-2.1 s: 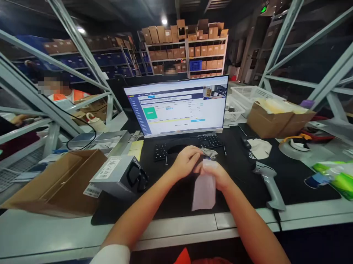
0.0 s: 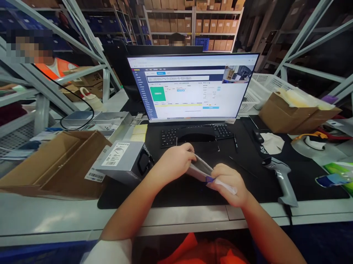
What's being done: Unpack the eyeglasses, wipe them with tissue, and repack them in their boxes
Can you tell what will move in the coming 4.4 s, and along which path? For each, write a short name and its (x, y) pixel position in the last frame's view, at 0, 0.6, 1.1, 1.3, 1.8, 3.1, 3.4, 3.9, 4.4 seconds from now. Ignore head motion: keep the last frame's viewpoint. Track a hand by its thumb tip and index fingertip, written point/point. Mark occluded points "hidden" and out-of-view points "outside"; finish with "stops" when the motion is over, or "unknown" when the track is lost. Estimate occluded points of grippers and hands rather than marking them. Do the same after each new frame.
eyeglasses in white protective sleeve: (222, 185) (230, 170) (231, 173) (227, 171) (221, 184) (229, 189) (231, 184) hidden hidden
grey pouch with blue drawstring: (199, 169) (206, 189) (209, 168) (209, 168) (210, 170) (194, 166) (217, 166) (219, 168) (224, 178)
left hand: (188, 159)/(196, 163) (209, 187)/(225, 167) (208, 171)/(219, 155) (207, 167)/(220, 153) (205, 182)/(219, 167) (224, 185)/(230, 178) (225, 183)/(231, 179) (233, 191)/(226, 177) (225, 179)/(230, 172)
right hand: (215, 184)/(210, 191) (286, 165)/(253, 158) (264, 196)/(235, 182) (245, 176)/(236, 167) (234, 181)/(224, 183) (228, 183)/(220, 181) (239, 178)/(230, 182) (237, 175)/(230, 179) (243, 183)/(241, 175)

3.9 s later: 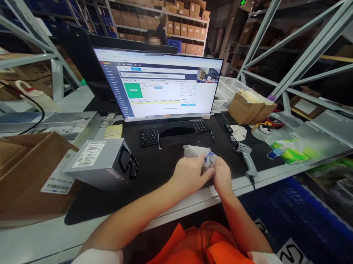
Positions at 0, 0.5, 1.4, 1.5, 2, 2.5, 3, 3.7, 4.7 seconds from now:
grey pouch with blue drawstring: (200, 155) (205, 163) (205, 167) (204, 165) (204, 164) (188, 174) (197, 169) (223, 152) (206, 167)
black glasses case: (177, 133) (177, 133) (177, 133) (177, 133) (177, 133) (177, 133) (177, 136) (185, 168) (181, 184)
left hand: (212, 170)/(206, 161) (205, 163)/(209, 156) (194, 163)/(197, 158) (193, 160)/(191, 157) (197, 156)/(183, 158) (199, 151)/(187, 162) (180, 141)/(173, 138) (186, 182)/(177, 192) (180, 193)/(168, 169)
right hand: (214, 157)/(209, 163) (219, 163)/(217, 157) (229, 174)/(230, 182) (224, 174)/(227, 181) (220, 171)/(225, 175) (208, 169)/(207, 153) (215, 164)/(213, 158) (235, 164)/(233, 163) (224, 175)/(225, 176)

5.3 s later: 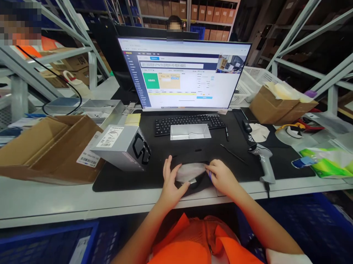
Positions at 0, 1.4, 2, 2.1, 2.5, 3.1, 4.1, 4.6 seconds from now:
grey pouch with blue drawstring: (190, 172) hidden (199, 167) (199, 167) (199, 167) (199, 167) hidden hidden
black glasses case: (192, 178) (190, 177) (198, 171) (196, 172) (204, 173) (201, 172) (203, 171) (203, 170)
left hand: (185, 179)/(182, 165) (196, 178)/(197, 163) (190, 168)/(187, 171) (186, 169)/(182, 172) (197, 176)/(201, 171) (194, 189)/(189, 182) (200, 177)/(200, 170) (204, 161)/(202, 166)
right hand: (210, 169)/(204, 167) (196, 174)/(196, 181) (217, 170)/(209, 168) (217, 171)/(211, 169) (215, 170)/(207, 165) (214, 169)/(215, 173) unknown

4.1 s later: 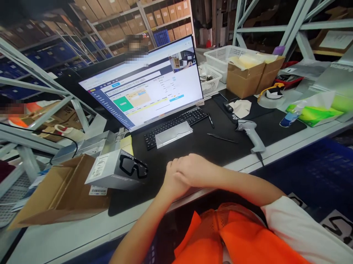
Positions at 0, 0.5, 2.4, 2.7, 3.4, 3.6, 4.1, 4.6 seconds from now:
black glasses case: (189, 165) (188, 165) (167, 129) (172, 131) (168, 137) (167, 139) (181, 137) (168, 154)
silver inner box tray: (174, 134) (174, 134) (173, 138) (178, 140) (176, 142) (172, 143) (176, 134) (174, 157)
silver box with eyeglasses picture: (117, 170) (117, 170) (117, 170) (117, 170) (117, 170) (117, 170) (129, 157) (138, 147)
left hand: (190, 172)/(190, 165) (185, 157)/(187, 161) (149, 130)/(152, 131) (158, 131)/(155, 128) (159, 150)/(155, 141) (136, 167)/(103, 168) unknown

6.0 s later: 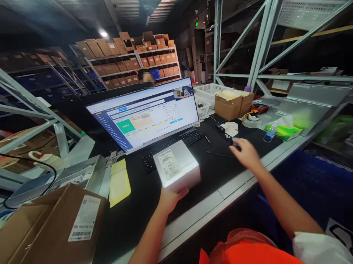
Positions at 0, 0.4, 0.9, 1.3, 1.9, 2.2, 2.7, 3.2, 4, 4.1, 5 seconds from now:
silver box with eyeglasses picture: (176, 168) (178, 164) (179, 166) (184, 168) (186, 166) (180, 169) stops
grey barcode scanner: (237, 145) (261, 148) (234, 167) (218, 165) stops
yellow sticker sheets: (119, 182) (119, 182) (119, 182) (119, 182) (119, 182) (119, 182) (119, 182) (120, 179) (113, 178) (118, 171) (147, 161)
left hand: (185, 188)/(175, 174) (175, 178)/(157, 165) (172, 176)/(162, 164) (180, 184)/(165, 165) (187, 191)/(174, 171) (183, 198)/(172, 170) (133, 174)/(132, 175) (120, 171)/(113, 175) (118, 165)/(112, 163) (120, 164)/(115, 160) (148, 161)/(149, 140)
right hand: (228, 148)/(230, 144) (250, 151)/(246, 149) (226, 172)/(223, 169) (216, 140)/(218, 144) (216, 128)/(216, 124) (217, 128)/(216, 124) (217, 127)/(220, 120) (217, 128)/(220, 121) (215, 119)/(215, 113) (210, 115)/(208, 112) (151, 139)/(157, 143)

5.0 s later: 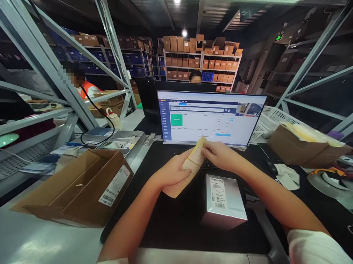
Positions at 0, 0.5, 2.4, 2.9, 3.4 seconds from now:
yellow sticker sheets: (188, 169) (188, 168) hidden (150, 152) (151, 160)
right hand: (202, 149)/(206, 156) (201, 147)/(203, 153) (234, 189)/(234, 193) (240, 211)/(224, 196) (238, 228)/(236, 200)

